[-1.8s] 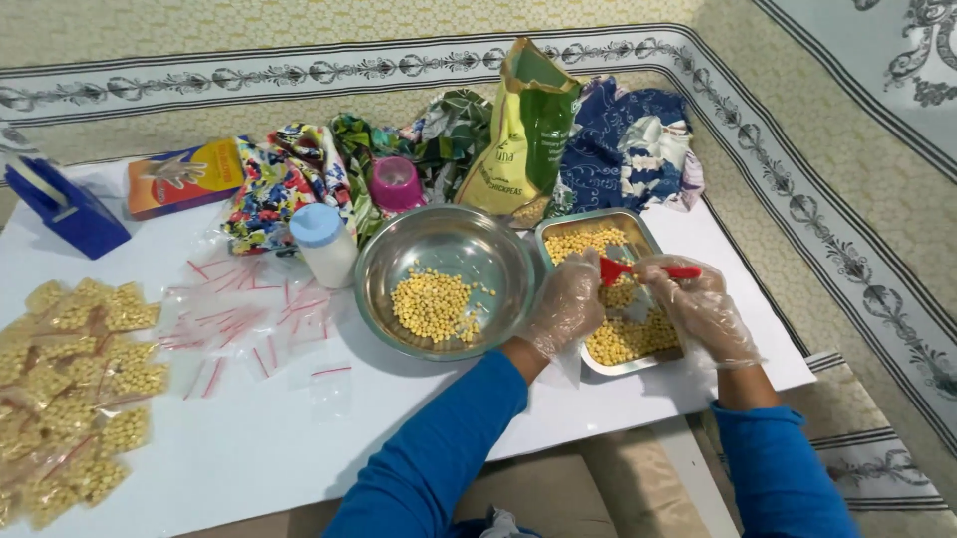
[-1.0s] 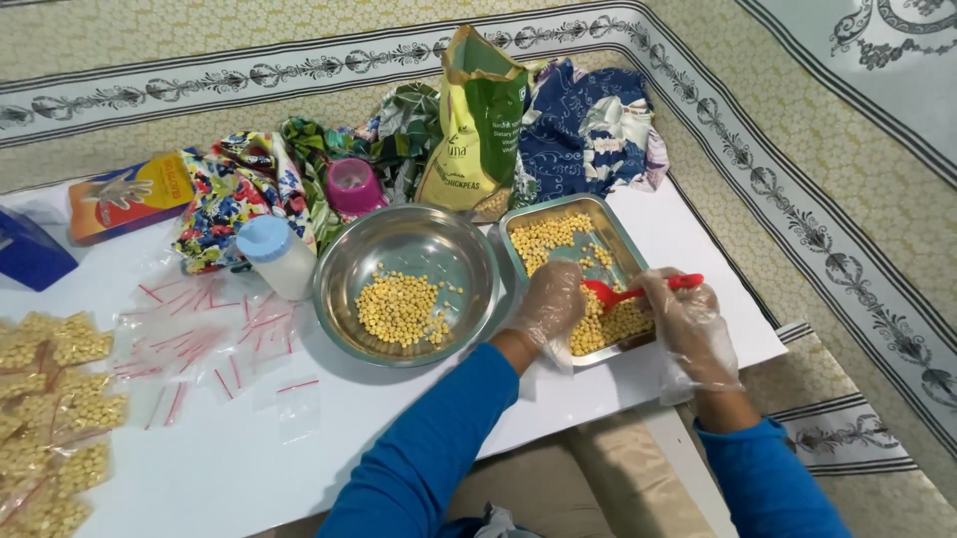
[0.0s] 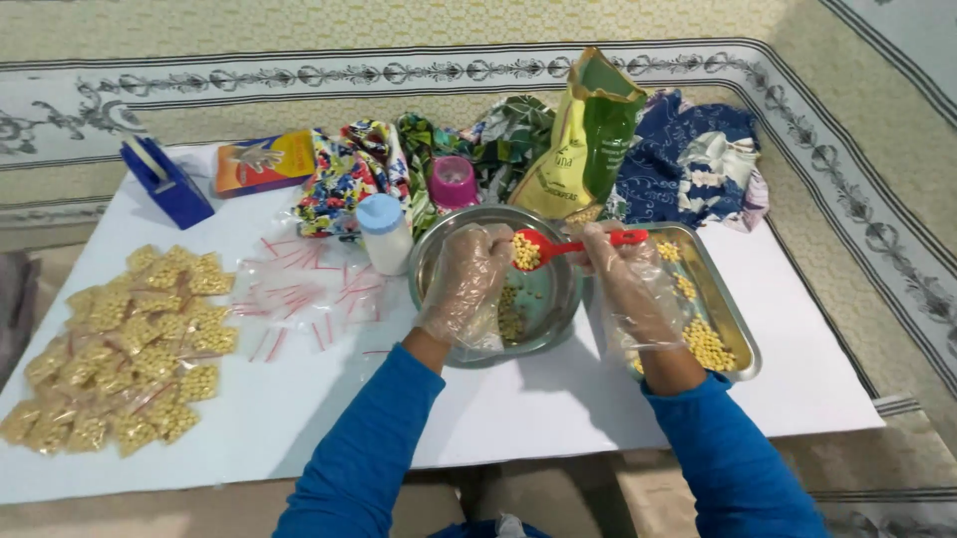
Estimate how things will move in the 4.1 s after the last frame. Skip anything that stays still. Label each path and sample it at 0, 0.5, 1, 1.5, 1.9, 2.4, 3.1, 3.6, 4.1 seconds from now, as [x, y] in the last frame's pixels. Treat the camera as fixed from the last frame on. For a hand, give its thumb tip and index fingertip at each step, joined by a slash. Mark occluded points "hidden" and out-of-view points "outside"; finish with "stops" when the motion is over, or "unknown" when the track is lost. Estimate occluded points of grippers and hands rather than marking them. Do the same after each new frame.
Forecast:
red plastic scoop: [559, 248] [474, 264] [518, 243] [682, 256] [684, 273] [665, 291] [636, 277] stops
left hand: [511, 249]/[515, 239] [457, 266]/[454, 268] [490, 253]/[486, 237] [655, 285]/[651, 276] [660, 288]/[653, 285] [645, 268]/[627, 282] [413, 249]/[411, 251] [398, 269]/[399, 262] [395, 242]/[348, 190]
right hand: [586, 221]/[576, 233] [479, 282]/[475, 277] [527, 252]/[529, 244] [677, 271]/[682, 268] [690, 321]/[674, 280] [675, 268]/[660, 251] [411, 253]/[421, 255] [417, 307]/[417, 281] [396, 215]/[388, 208]

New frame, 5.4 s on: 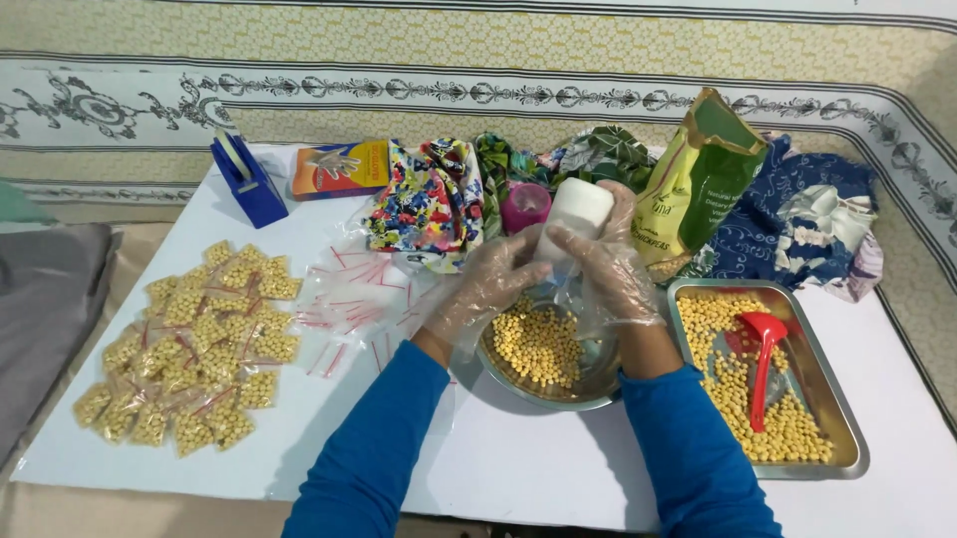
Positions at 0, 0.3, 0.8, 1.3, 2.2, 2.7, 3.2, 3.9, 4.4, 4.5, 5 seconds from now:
white bottle with blue lid: [570, 232] [566, 245] [554, 244] [550, 249] [458, 238] [468, 241] stops
heap of loose chickpeas: [537, 344] [537, 344] [537, 344] [537, 344] [538, 337] [542, 339] [546, 341] [552, 340] [552, 330] [549, 332] [554, 347]
left hand: [555, 274]/[553, 240] [562, 292]/[568, 237] [546, 287]/[551, 228] [543, 282]/[544, 201] [482, 251]/[453, 213] [476, 227]/[454, 147] [542, 369]/[523, 335] [542, 275]/[548, 276] [531, 364]/[527, 311] [524, 365]/[528, 316] [539, 320]/[548, 323]
right hand: [537, 221]/[591, 171] [527, 241]/[567, 184] [522, 241]/[563, 189] [546, 213]/[570, 207] [507, 308]/[511, 289] [529, 322]/[518, 290] [537, 343]/[534, 316] [544, 292]/[549, 290] [556, 375]/[577, 309] [557, 396]/[577, 303] [546, 324]/[558, 313]

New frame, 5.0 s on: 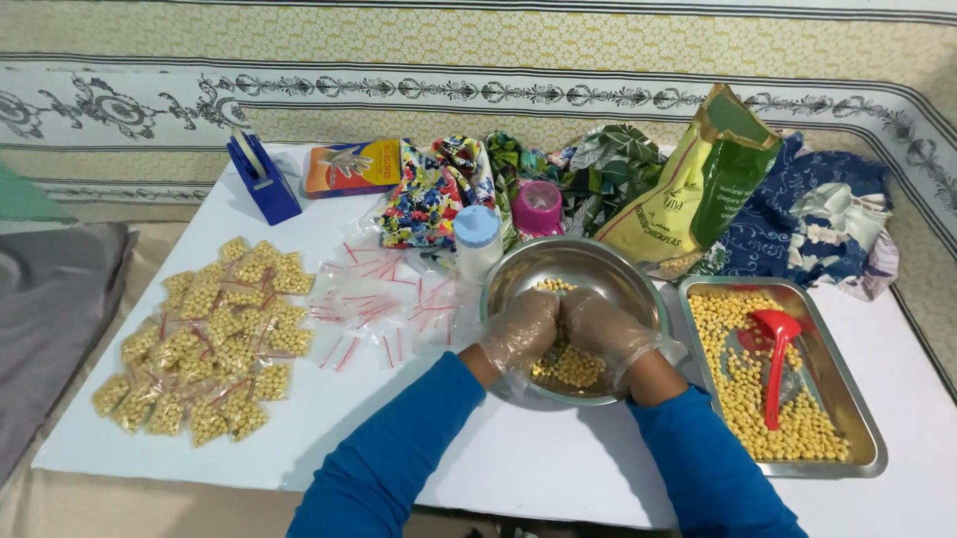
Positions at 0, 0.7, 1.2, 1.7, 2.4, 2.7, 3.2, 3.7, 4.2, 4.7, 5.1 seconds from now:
heap of loose chickpeas: [564, 347] [575, 337] [568, 332] [569, 346] [573, 330] [567, 331] [569, 346] [577, 343] [565, 334] [566, 341] [573, 343]
left hand: [548, 319]/[558, 321] [576, 289]/[587, 256] [552, 371]/[549, 311] [571, 335]/[556, 310] [544, 374]/[555, 285] [540, 347]/[538, 310] [555, 326]/[559, 318] [571, 305]/[573, 249] [558, 369]/[550, 311] [540, 319]/[548, 323] [574, 288]/[579, 276]
right hand: [555, 323]/[567, 312] [564, 272]/[585, 278] [576, 376]/[563, 295] [569, 322]/[559, 323] [572, 323]/[567, 281] [561, 335]/[552, 309] [578, 329]/[562, 326] [553, 300]/[565, 278] [566, 378]/[543, 312] [571, 318]/[555, 311] [570, 280]/[592, 297]

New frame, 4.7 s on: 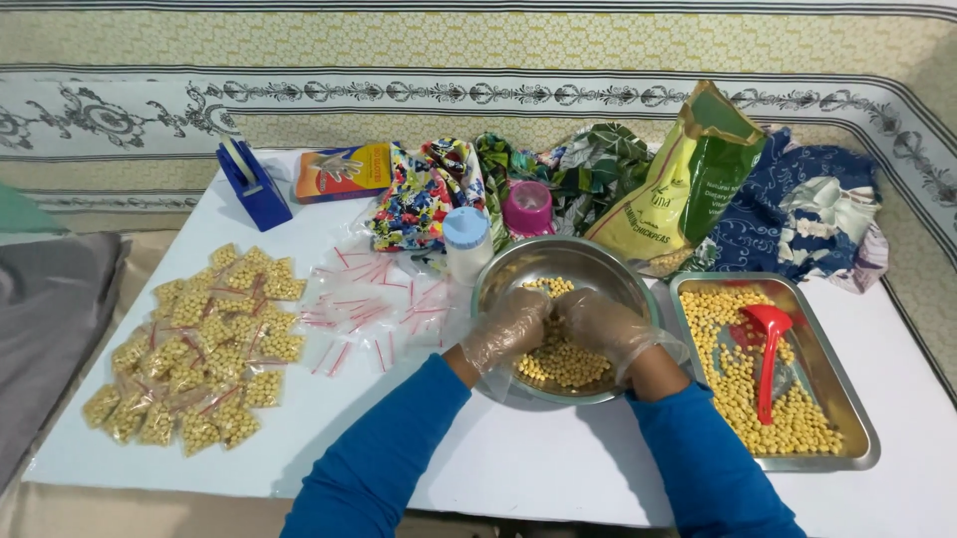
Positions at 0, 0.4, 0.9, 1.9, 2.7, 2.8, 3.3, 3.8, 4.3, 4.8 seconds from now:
left hand: [532, 322]/[540, 326] [563, 290]/[568, 278] [546, 384]/[539, 313] [551, 293]/[563, 263] [562, 338]/[549, 326] [550, 337]/[548, 326] [540, 292]/[552, 304] [548, 362]/[546, 298] [536, 344]/[538, 333] [550, 307]/[550, 293]
right hand: [563, 320]/[548, 314] [559, 282]/[582, 299] [568, 359]/[573, 309] [567, 285]/[561, 282] [547, 357]/[551, 324] [555, 348]/[557, 328] [566, 290]/[569, 304] [553, 350]/[561, 288] [549, 348]/[553, 321] [565, 304]/[566, 304]

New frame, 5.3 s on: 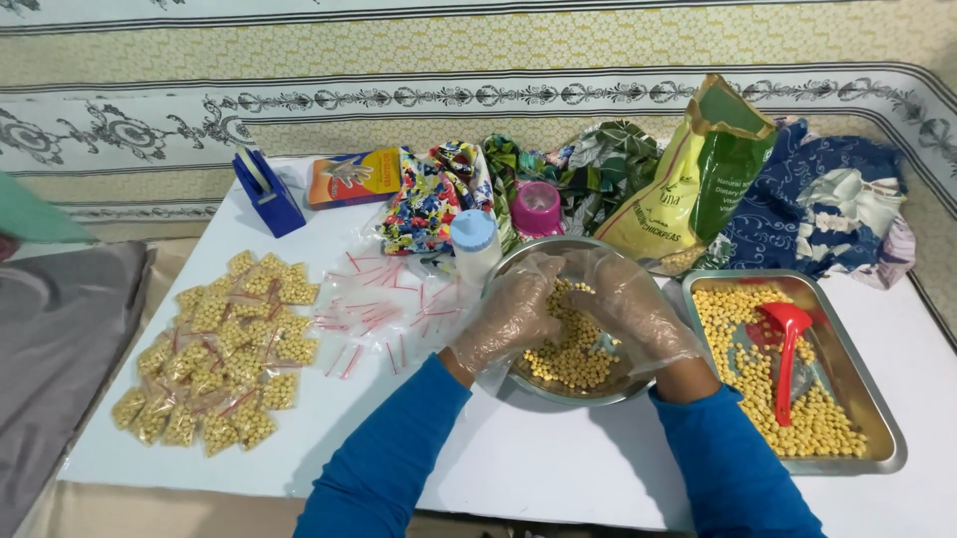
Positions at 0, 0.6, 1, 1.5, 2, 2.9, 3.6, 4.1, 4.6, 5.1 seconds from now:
left hand: [563, 333]/[566, 258] [555, 350]/[549, 335] [563, 291]/[573, 294] [564, 338]/[548, 317] [557, 327]/[553, 323] [567, 273]/[584, 242] [549, 328]/[555, 326] [551, 293]/[552, 300] [563, 270]/[575, 241] [542, 264]/[564, 254]
right hand: [545, 302]/[575, 282] [575, 344]/[565, 339] [558, 301]/[575, 310] [568, 353]/[586, 313] [553, 359]/[562, 333] [568, 287]/[572, 276] [557, 379]/[558, 316] [568, 303]/[580, 315] [568, 276]/[568, 263] [582, 273]/[572, 269]

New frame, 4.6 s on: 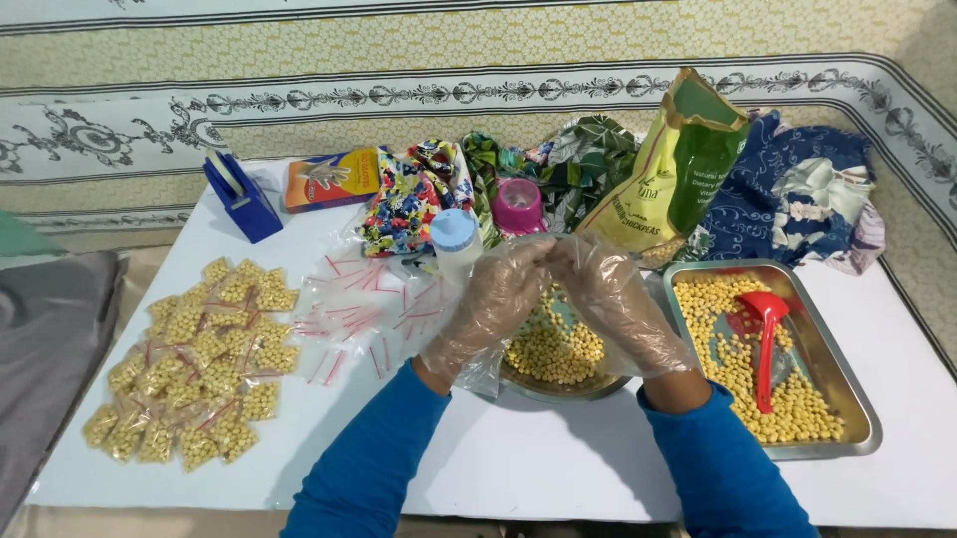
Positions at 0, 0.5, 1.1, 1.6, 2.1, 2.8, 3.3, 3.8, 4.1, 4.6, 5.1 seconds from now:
small clear zip bag with red strip: hidden hidden hidden hidden hidden [349, 301] [350, 292] [349, 287] [348, 287] [421, 281] [517, 277]
left hand: [542, 268]/[553, 238] [522, 263]/[543, 252] [494, 251]/[509, 242] [370, 305]/[377, 275] [341, 319]/[351, 313] [337, 306]/[344, 294] [337, 293]/[333, 291] [334, 301]/[319, 255] [346, 317]/[338, 242] [434, 291]/[427, 224] [531, 287]/[513, 237]
right hand: [548, 273]/[548, 261] [562, 271]/[551, 267] [557, 302]/[529, 265] [416, 304]/[414, 277] [359, 325]/[354, 308] [351, 295]/[352, 295] [363, 278]/[363, 283] [376, 279]/[377, 271] [369, 286]/[362, 279] [430, 286]/[430, 276] [510, 284]/[515, 267]

